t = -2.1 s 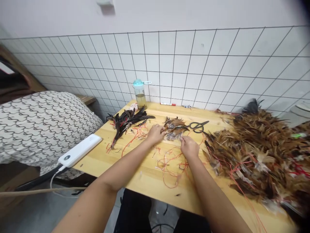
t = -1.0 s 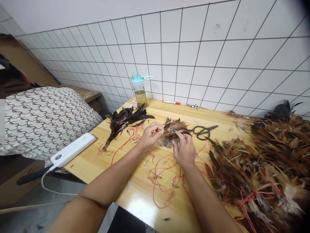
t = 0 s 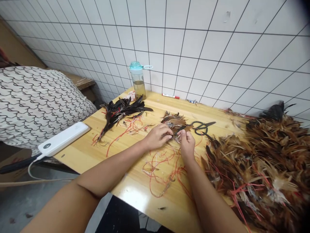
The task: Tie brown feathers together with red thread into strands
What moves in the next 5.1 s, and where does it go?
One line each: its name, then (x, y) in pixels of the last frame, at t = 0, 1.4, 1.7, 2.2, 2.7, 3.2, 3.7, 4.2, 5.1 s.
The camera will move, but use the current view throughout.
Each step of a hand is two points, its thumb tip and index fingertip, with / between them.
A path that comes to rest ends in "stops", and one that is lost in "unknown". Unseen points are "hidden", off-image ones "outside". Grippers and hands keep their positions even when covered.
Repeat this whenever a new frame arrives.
small bunch of brown feathers: (181, 128) (179, 133) (180, 132) (184, 136) (183, 135) (183, 132) (178, 131) (174, 130) (178, 129)
left hand: (171, 136)/(173, 136) (173, 138)/(170, 139) (173, 135)/(170, 137) (173, 138)/(172, 138) (174, 141)/(175, 138) (170, 130)/(168, 127) (169, 136)/(174, 128) (173, 136)/(170, 136) (161, 126)/(161, 127)
right hand: (183, 130)/(177, 135) (173, 134)/(173, 134) (173, 134)/(173, 132) unknown

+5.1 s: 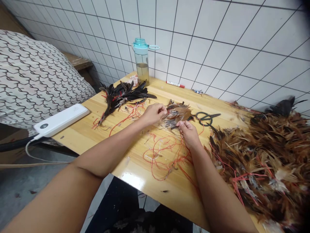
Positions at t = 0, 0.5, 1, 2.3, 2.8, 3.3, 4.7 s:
small bunch of brown feathers: (184, 117) (194, 117) (191, 117) (187, 116) (185, 117) (183, 120) (184, 117)
left hand: (166, 113)/(166, 114) (160, 130)/(161, 130) (158, 126)/(160, 125) (165, 129)/(166, 132) (173, 119)/(171, 119) (178, 123)/(175, 123) (163, 116)/(164, 116)
right hand: (179, 121)/(178, 125) (188, 118)/(184, 122) (187, 119)/(184, 123) (185, 120)/(181, 124) (181, 120)/(178, 122) (176, 123)/(178, 129) (179, 121)/(178, 126)

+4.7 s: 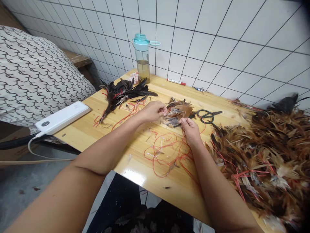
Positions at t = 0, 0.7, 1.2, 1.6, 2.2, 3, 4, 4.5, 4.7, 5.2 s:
small bunch of brown feathers: (186, 115) (187, 113) (185, 115) (194, 113) (190, 113) (186, 114) (187, 115) stops
single black feather: (177, 125) (177, 125) (177, 125) (177, 125) (179, 124) (176, 101) (140, 73) hidden hidden hidden
single brown feather: (171, 112) (176, 110) (182, 114) hidden hidden hidden hidden hidden hidden hidden
left hand: (164, 113)/(166, 114) (172, 114)/(171, 114) (177, 119)/(177, 120) (174, 121)/(174, 121) (177, 127)/(175, 125) (180, 119)/(175, 119) (137, 88)/(137, 88) (152, 100)/(153, 101) (159, 113)/(158, 113) (153, 119)/(152, 120)
right hand: (181, 118)/(179, 124) (185, 118)/(182, 121) (177, 121)/(176, 125) (189, 116)/(184, 120) (187, 117)/(183, 121) (178, 120)/(178, 126) (183, 117)/(180, 121) (186, 117)/(183, 120) (187, 116)/(184, 120) (185, 117)/(181, 120)

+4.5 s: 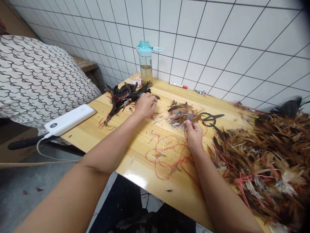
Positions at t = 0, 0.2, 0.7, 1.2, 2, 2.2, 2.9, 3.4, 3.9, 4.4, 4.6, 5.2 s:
small bunch of brown feathers: (191, 117) (193, 117) (191, 117) (189, 118) (187, 117) (186, 117) (185, 117) (185, 116) (184, 117) (186, 117) (185, 117) (185, 121)
single brown feather: hidden hidden hidden hidden hidden hidden hidden hidden (142, 115) (160, 111) (176, 115) (182, 119)
left hand: (155, 103)/(156, 104) (162, 116)/(160, 116) (156, 122)/(155, 122) (151, 120)/(152, 118) (145, 115)/(150, 116) (139, 113)/(143, 113) (140, 110)/(144, 111) (141, 116)/(140, 116) (138, 120)/(139, 120) (155, 118)/(154, 120) (174, 121)/(170, 123) (181, 124)/(176, 123)
right hand: (188, 119)/(185, 123) (189, 119)/(186, 122) (187, 120)/(183, 123) (185, 121)/(181, 124) (183, 122)/(180, 125) (182, 122)/(180, 125) (181, 122)/(179, 125) (181, 123)/(179, 126) (180, 123)/(179, 127) (180, 123)/(177, 127) (180, 122)/(177, 124) (177, 123)/(176, 124)

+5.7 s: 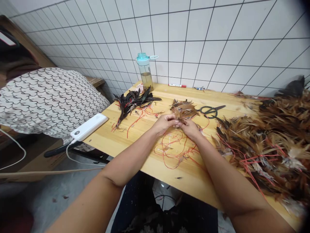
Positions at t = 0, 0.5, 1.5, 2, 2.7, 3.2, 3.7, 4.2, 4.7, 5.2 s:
small bunch of brown feathers: (181, 116) (180, 116) (180, 115) (179, 116) (186, 111) (184, 112) (181, 114) (189, 109) (188, 110) (185, 112)
single brown feather: hidden hidden hidden hidden (164, 113) (175, 111) (179, 113) hidden hidden hidden
left hand: (181, 122)/(178, 122) (178, 118)/(175, 121) (178, 118)/(176, 121) (182, 121)/(179, 123) (159, 113)/(161, 113) (171, 111)/(169, 113) (177, 118)/(175, 118) (179, 120)/(179, 120) (180, 124)/(179, 125) (176, 118)/(177, 118)
right hand: (176, 123)/(177, 126) (175, 124)/(174, 125) (176, 122)/(175, 124) (175, 125)/(175, 129) (183, 114)/(182, 120) (181, 117)/(179, 121) (177, 120)/(179, 126) (185, 113)/(184, 119) (182, 114)/(182, 120) (182, 115)/(181, 121)

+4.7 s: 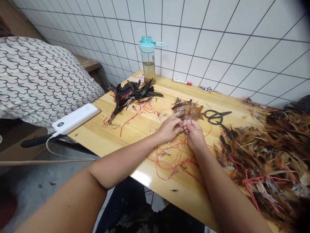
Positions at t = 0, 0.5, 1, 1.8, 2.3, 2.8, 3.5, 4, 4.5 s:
small bunch of brown feathers: (193, 114) (189, 116) (185, 118) (185, 118) (206, 112) (203, 114) (199, 115) (218, 114) (197, 116)
single brown feather: hidden hidden hidden hidden (181, 105) (175, 106) (190, 115) hidden hidden
left hand: (182, 129)/(181, 129) (178, 121)/(179, 122) (176, 122)/(177, 124) (178, 121)/(179, 120) (177, 106)/(180, 106) (171, 101)/(172, 102) (187, 115)/(184, 126) (184, 119)/(188, 119) (187, 118)/(185, 118)
right hand: (186, 119)/(185, 124) (185, 119)/(183, 125) (181, 123)/(178, 127) (180, 124)/(180, 129) (200, 117)/(196, 121) (198, 117)/(193, 121) (190, 123)/(190, 129) (208, 117)/(206, 124) (190, 119)/(188, 124)

